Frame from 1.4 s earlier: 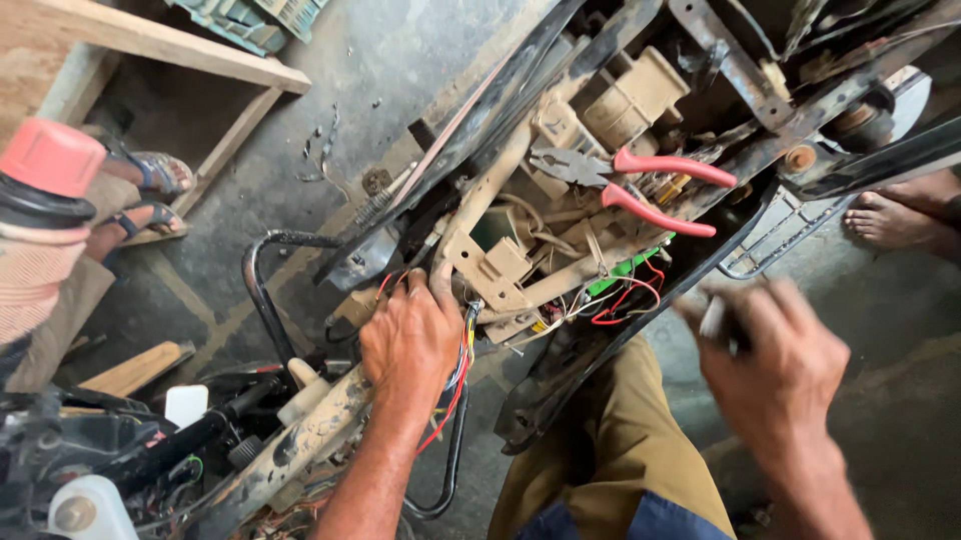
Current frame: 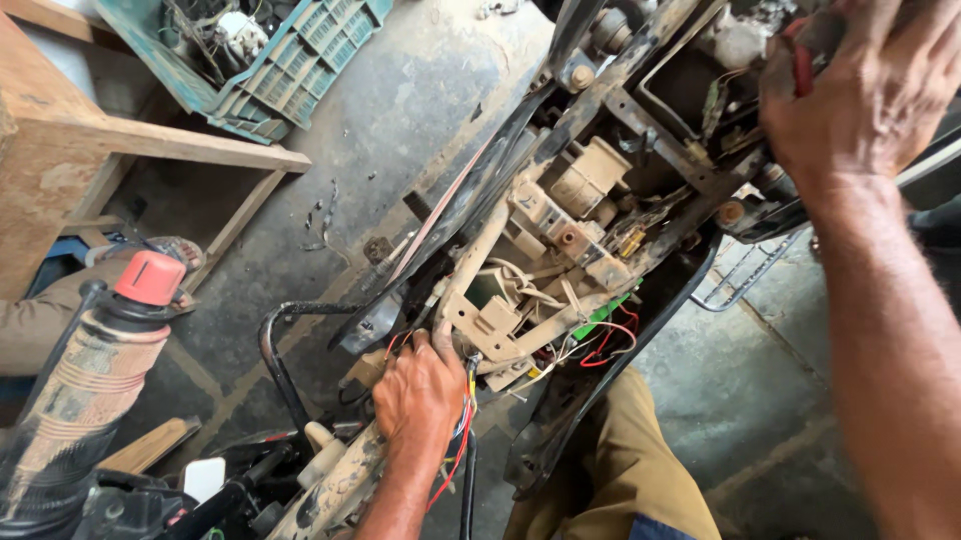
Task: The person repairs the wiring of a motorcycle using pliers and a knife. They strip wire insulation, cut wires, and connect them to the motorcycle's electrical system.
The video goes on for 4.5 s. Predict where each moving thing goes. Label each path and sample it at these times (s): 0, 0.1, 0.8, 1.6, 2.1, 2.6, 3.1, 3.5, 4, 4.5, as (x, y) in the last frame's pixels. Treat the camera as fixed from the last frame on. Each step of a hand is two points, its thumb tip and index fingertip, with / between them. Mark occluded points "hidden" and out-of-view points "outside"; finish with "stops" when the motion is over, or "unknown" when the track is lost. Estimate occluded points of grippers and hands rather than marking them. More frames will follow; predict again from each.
red-handled pliers: (800, 63) (802, 52) (775, 41) (763, 18) (763, 18) hidden hidden hidden hidden hidden
left hand: (444, 326)/(425, 349) (444, 325)/(424, 347) (445, 326)/(424, 348) (446, 332)/(424, 343) (450, 326)/(424, 335) (410, 305)/(410, 293) (417, 278)/(435, 277) (432, 288)/(439, 278) (436, 300)/(432, 282) (432, 301)/(425, 287)
right hand: (810, 64)/outside (811, 63)/outside (783, 58)/(828, 5) unknown

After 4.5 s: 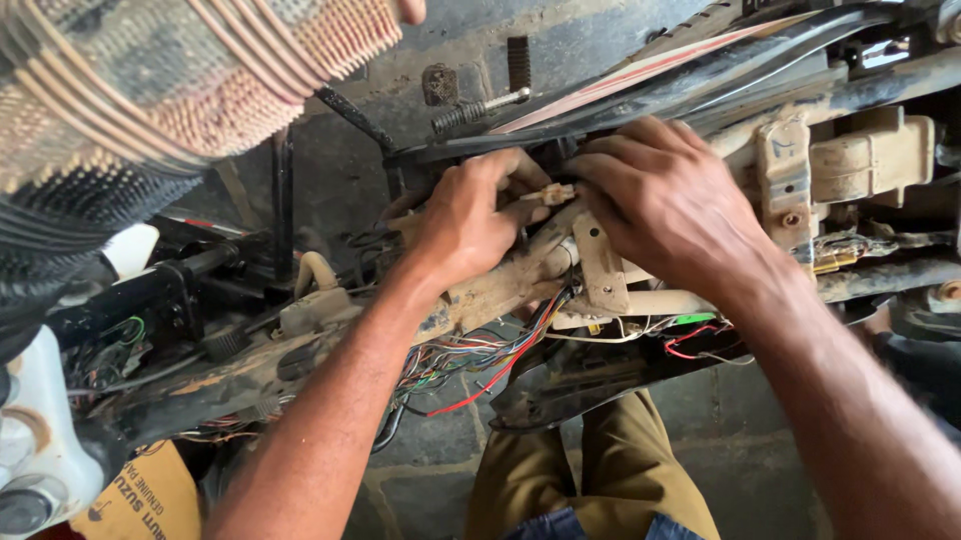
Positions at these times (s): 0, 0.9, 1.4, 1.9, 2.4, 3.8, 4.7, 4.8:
small cream wire connector: (553, 195) (551, 200) (548, 197) (465, 188) (534, 185) stops
left hand: (540, 207)/(540, 185) (531, 211)/(540, 188) (536, 207)/(531, 195) (476, 200)/(456, 167) (582, 200)/(577, 180) (642, 353)/(627, 337) (585, 373)/(585, 359) (561, 358)/(564, 337)
right hand: (589, 194)/(589, 169) (578, 213)/(573, 185) (588, 208)/(581, 189) (675, 163)/(663, 131) (697, 239)/(719, 202) (666, 397)/(723, 369) (620, 383)/(632, 364) (627, 377)/(639, 361)

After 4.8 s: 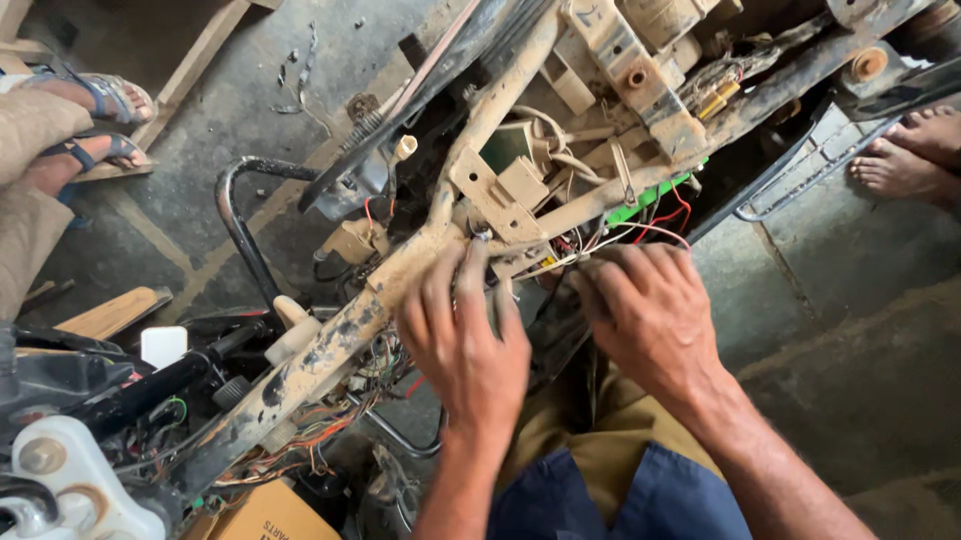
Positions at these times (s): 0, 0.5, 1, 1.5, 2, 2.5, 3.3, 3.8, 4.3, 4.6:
wiring harness with red sleeve and plugs: (730, 75) (730, 75) (730, 75) (730, 75) (730, 75) (722, 77) (753, 51) (777, 45) (806, 20) (810, 20)
left hand: (498, 292)/(485, 270) (488, 242)/(479, 183) (533, 197)/(519, 162) (534, 219)/(538, 192) (541, 209)/(539, 190) (630, 150)/(618, 120) (631, 150)/(605, 104) (768, 65)/(746, 41) (774, 44)/(750, 14) (780, 39)/(750, 10)
right hand: (580, 287)/(584, 266) (597, 317)/(586, 280) (587, 303)/(583, 271) (603, 326)/(592, 287) (776, 132)/(787, 98) (743, 111)/(771, 68) (805, 34)/outside outside outside outside

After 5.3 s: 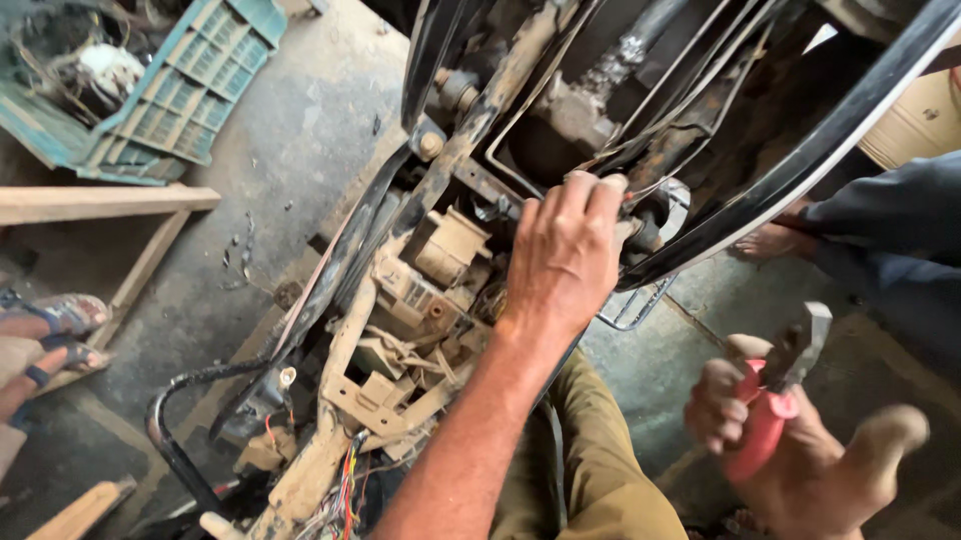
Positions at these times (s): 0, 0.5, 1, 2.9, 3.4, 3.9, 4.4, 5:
red-handled pliers: (773, 393) (648, 299) (665, 238) hidden hidden (590, 108) stops
wiring harness with red sleeve and plugs: (623, 202) (605, 211) (618, 206) (535, 272) (443, 261) (424, 278) (502, 219) (515, 236)
left hand: (630, 217)/(620, 179) (626, 223)/(617, 202) (623, 215)/(616, 192) (534, 273)/(515, 267) (482, 313)/(477, 306) (457, 289)/(450, 271) (455, 335)/(436, 317) (455, 360)/(408, 330)
right hand: (819, 403)/(747, 335) (635, 319)/(627, 305) (643, 266)/(681, 280) unknown

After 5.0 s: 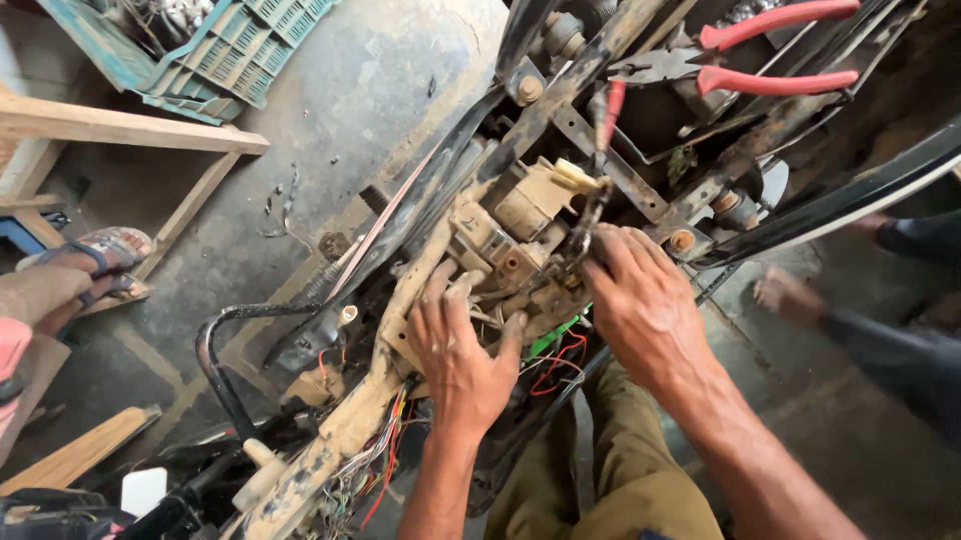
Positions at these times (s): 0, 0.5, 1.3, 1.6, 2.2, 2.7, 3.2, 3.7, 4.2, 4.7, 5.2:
wiring harness with red sleeve and plugs: (595, 198) (562, 217) (484, 261) (499, 261) (474, 272) (501, 265) (469, 303) (490, 275) (484, 226) (482, 222) (489, 214)
left hand: (517, 318)/(474, 281) (577, 260)/(542, 240) (530, 281)/(527, 274) (535, 275)/(534, 271) (527, 276)/(535, 272) (563, 265)/(543, 265) (534, 296)/(513, 290) (551, 269)/(535, 264) (544, 248)/(536, 250) (542, 238)/(531, 222) (538, 263)/(519, 242)
right hand: (603, 287)/(589, 255) (544, 378)/(560, 305) (563, 365)/(563, 360) (574, 361)/(574, 341) (596, 356)/(605, 338) (588, 352)/(582, 312) (582, 345)/(582, 315) (590, 278)/(600, 223) (565, 281)/(562, 240) (559, 274)/(561, 250) (557, 266)/(562, 234)

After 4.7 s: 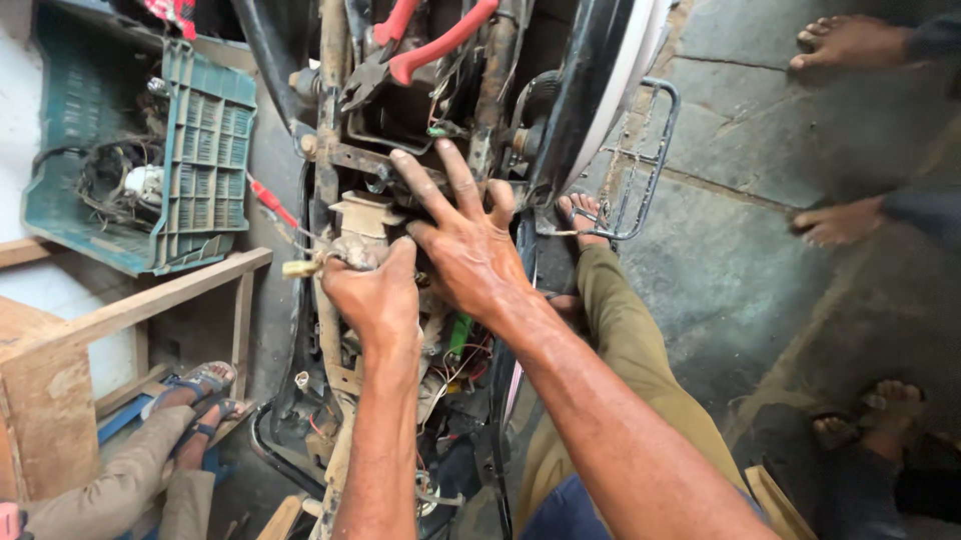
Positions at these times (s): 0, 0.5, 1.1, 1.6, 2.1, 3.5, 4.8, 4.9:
wiring harness with red sleeve and plugs: (339, 255) (342, 245) (343, 235) (340, 253) (335, 268) (342, 322) (377, 214) (385, 207)
left hand: (405, 239)/(385, 231) (407, 262)/(390, 251) (403, 235)/(405, 257) (385, 232)/(389, 248) (378, 248)/(391, 252) (317, 291)/(373, 279) (415, 327)/(387, 305) (415, 329)/(387, 307)
right hand: (436, 261)/(425, 241) (428, 256)/(418, 227) (430, 254)/(422, 236) (422, 243)/(424, 238) (427, 247)/(426, 238) (407, 297)/(396, 247) (442, 250)/(399, 216) (435, 259)/(392, 208)

